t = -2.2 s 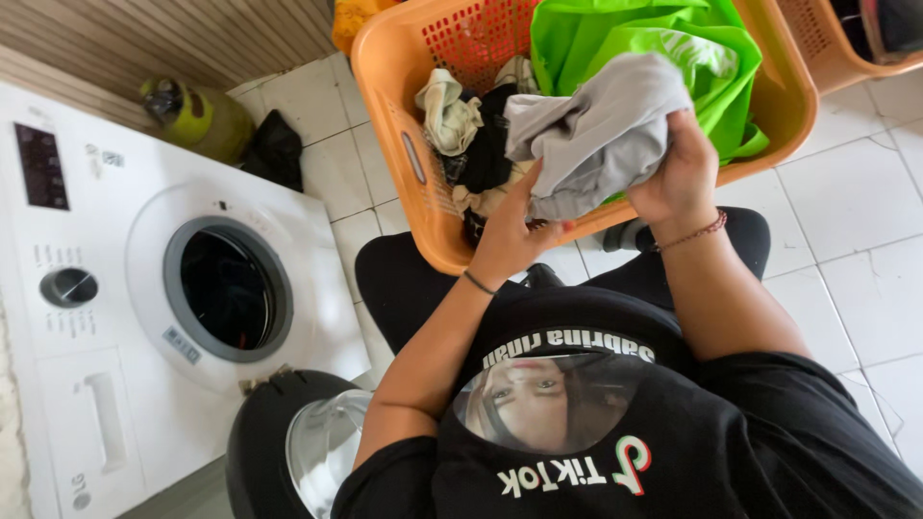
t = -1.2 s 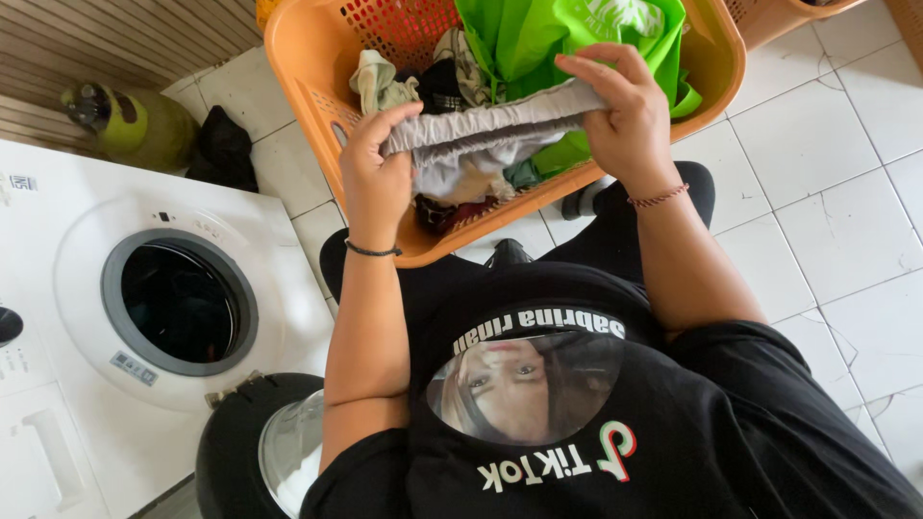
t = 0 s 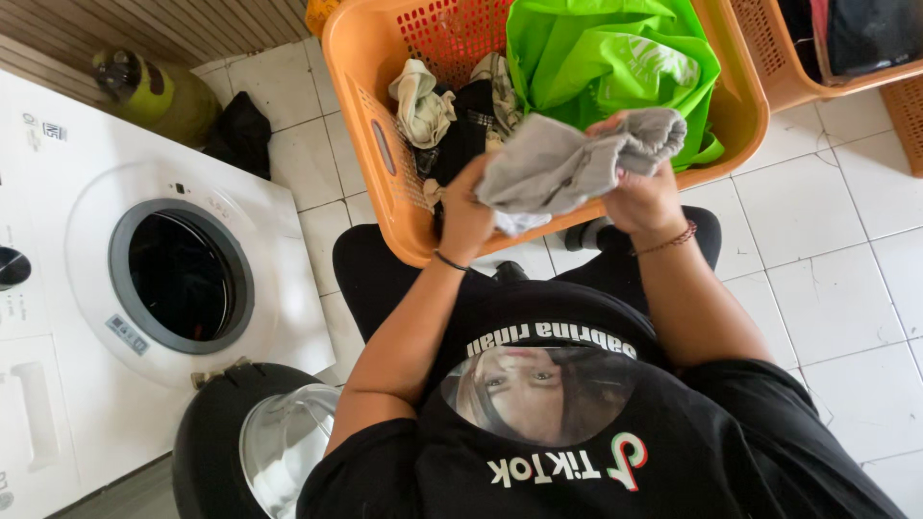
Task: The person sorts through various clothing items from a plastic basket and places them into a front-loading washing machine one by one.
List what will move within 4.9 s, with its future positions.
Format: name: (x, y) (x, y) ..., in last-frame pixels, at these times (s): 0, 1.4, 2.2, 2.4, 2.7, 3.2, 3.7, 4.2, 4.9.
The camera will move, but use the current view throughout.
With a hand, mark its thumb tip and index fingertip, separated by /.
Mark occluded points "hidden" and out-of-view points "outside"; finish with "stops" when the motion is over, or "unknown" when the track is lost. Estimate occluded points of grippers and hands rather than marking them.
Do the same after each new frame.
light grey underwear: (577, 161) (353, 159) (308, 258) hidden hidden hidden hidden hidden hidden
black garment with plaid panel: (464, 130) (464, 130) (464, 130) (464, 130) (464, 130) (464, 130) (508, 142) (605, 120) (621, 142)
left hand: (514, 185)/(505, 149) (366, 199)/(349, 189) (307, 260)/(317, 249) (246, 252)/(254, 239) (360, 216)/(354, 186) (482, 241)/(480, 205) (489, 239)/(480, 207) (467, 226)/(454, 190) (526, 223)/(503, 164)
right hand: (610, 174)/(609, 123) (515, 236)/(506, 205) (493, 289)/(474, 263) (500, 292)/(486, 267) (501, 300)/(496, 283) (519, 259)/(512, 238) (527, 177)/(524, 170) (697, 123)/(677, 103) (680, 158)/(655, 143)

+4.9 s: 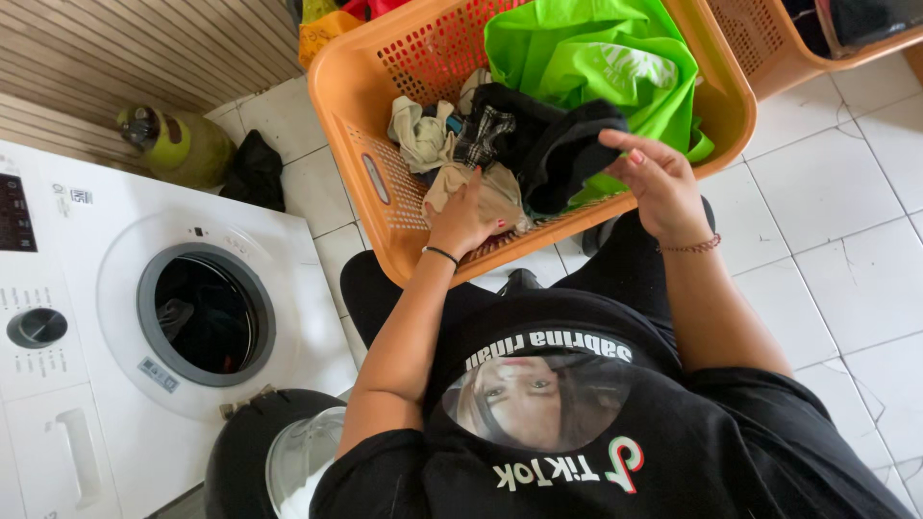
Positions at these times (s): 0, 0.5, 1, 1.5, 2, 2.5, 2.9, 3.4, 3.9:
black garment with plaid panel: (548, 141) (562, 185) (490, 190) (551, 183) (572, 174) (490, 195) (544, 184) (496, 176) (515, 216)
left hand: (502, 222)/(478, 166) (470, 188)/(464, 167) (454, 175)/(441, 178) (519, 222)/(516, 191) (471, 192)/(469, 200) (525, 215)/(517, 210) (467, 203)/(469, 190) (394, 165)/(387, 163) (516, 221)/(495, 165)
right hand: (634, 154)/(612, 141) (689, 181)/(657, 167) (615, 179)/(615, 138) (596, 173)/(574, 167) (677, 147)/(646, 131) (536, 214)/(526, 187) (621, 149)/(613, 135) (633, 133)/(614, 97) (519, 217)/(510, 196)

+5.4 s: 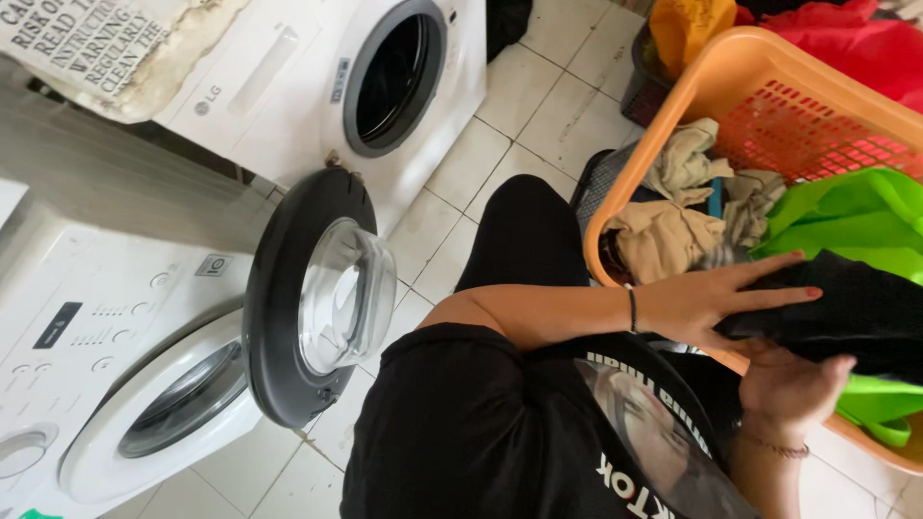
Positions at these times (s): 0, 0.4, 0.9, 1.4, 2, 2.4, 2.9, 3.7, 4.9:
black garment with plaid panel: (836, 310) (687, 221) (383, 104) (400, 173) (355, 73) (346, 96) stops
beige underwear with dark trim: (663, 238) (663, 238) (663, 238) (663, 238) (663, 238) (663, 238) (663, 238) (631, 247) (715, 257)
left hand: (750, 362)/(809, 287) (663, 231)/(668, 198) (426, 150)/(419, 138) (425, 203)/(430, 200) (358, 132)/(361, 132) (454, 151)/(465, 144) (574, 237)/(606, 196) (572, 235)/(601, 201) (608, 190)/(623, 179)
right hand: (834, 356)/(819, 311) (729, 349)/(728, 280) (608, 282)/(607, 251) (577, 309)/(586, 276) (566, 329)/(576, 295) (553, 328)/(562, 296) (557, 309)/(559, 289) (622, 300)/(626, 310) (819, 308)/(834, 308)

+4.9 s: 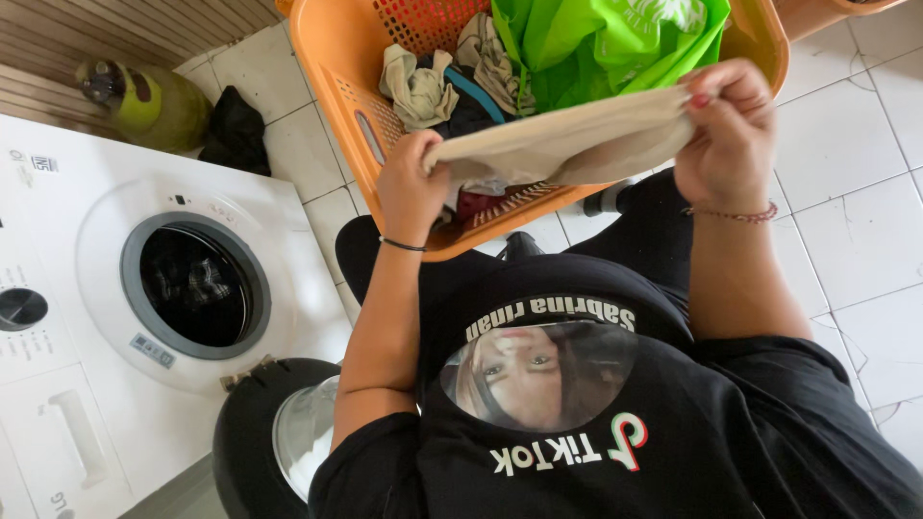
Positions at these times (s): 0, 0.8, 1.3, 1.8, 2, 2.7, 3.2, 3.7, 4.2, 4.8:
beige underwear with dark trim: (562, 144) (496, 182) (516, 164) (543, 151) (508, 144) (529, 162) (527, 188) (622, 177) (511, 163) (591, 150)
left hand: (439, 159)/(438, 141) (513, 160)/(513, 156) (517, 184)/(512, 146) (434, 147)/(429, 104) (498, 162)/(495, 92) (451, 153)/(437, 148) (540, 211)/(513, 148) (528, 200)/(529, 169) (461, 181)/(455, 136) (577, 245)/(528, 162)
right hand: (696, 99)/(707, 92) (529, 182)/(532, 164) (557, 156)/(560, 142) (617, 89)/(628, 74) (544, 168)/(557, 97) (604, 125)/(607, 125) (551, 185)/(546, 166) (693, 162)/(675, 164) (576, 195)/(645, 117) (596, 172)/(587, 150)

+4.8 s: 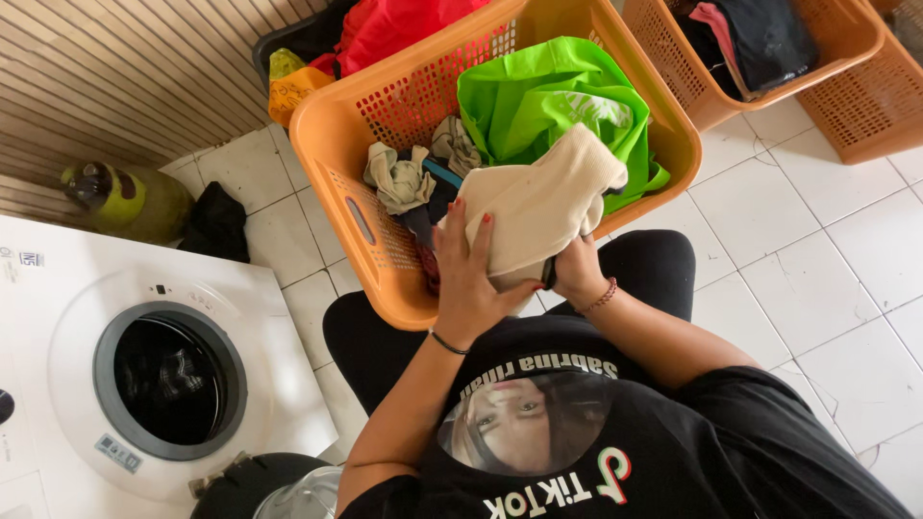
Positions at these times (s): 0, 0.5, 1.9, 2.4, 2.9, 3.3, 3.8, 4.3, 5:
beige underwear with dark trim: (537, 202) (410, 234) (306, 321) (246, 313) (167, 303) stops
blue, grey and black striped underwear: (441, 173) (441, 173) (441, 173) (441, 173) (441, 173) (441, 173) (441, 173) (495, 149) (537, 130)
left hand: (540, 287)/(485, 217) (495, 238)/(441, 192) (325, 306)/(331, 296) (265, 291)/(266, 284) (319, 241)/(317, 218) (466, 262)/(457, 226) (469, 253)/(456, 219) (469, 250)/(454, 218) (450, 244)/(433, 215)
right hand: (550, 221)/(539, 203) (556, 309)/(509, 225) (488, 296)/(473, 277) (484, 299)/(470, 279) (470, 319)/(458, 302) (499, 270)/(492, 255) (522, 230)/(516, 220) (525, 214)/(532, 210) (577, 108)/(579, 120)

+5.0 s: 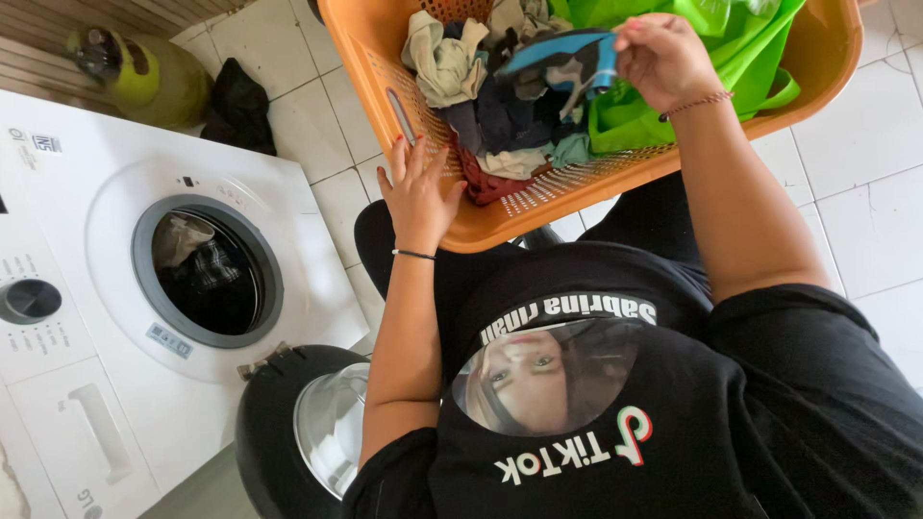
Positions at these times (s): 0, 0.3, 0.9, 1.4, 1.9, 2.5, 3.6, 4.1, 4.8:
blue, grey and black striped underwear: (555, 69) (591, 92) (616, 116) (513, 156) (538, 163) (565, 186) (551, 176) (527, 160) (467, 202)
left hand: (461, 186)/(444, 151) (488, 183)/(451, 126) (431, 105)/(441, 87) (469, 143)/(479, 136) (477, 149)/(483, 142) (500, 177)/(501, 157) (521, 202)/(516, 177) (422, 145)/(409, 135) (437, 167)/(420, 135)
right hand: (630, 23)/(630, 40) (719, 7)/(701, 63) (867, 24)/(815, 86) (583, 120)/(586, 87) (655, 68)/(633, 74) (692, 128)/(662, 139) (615, 141)/(618, 136) (657, 92)/(666, 94) (558, 166)/(560, 158)

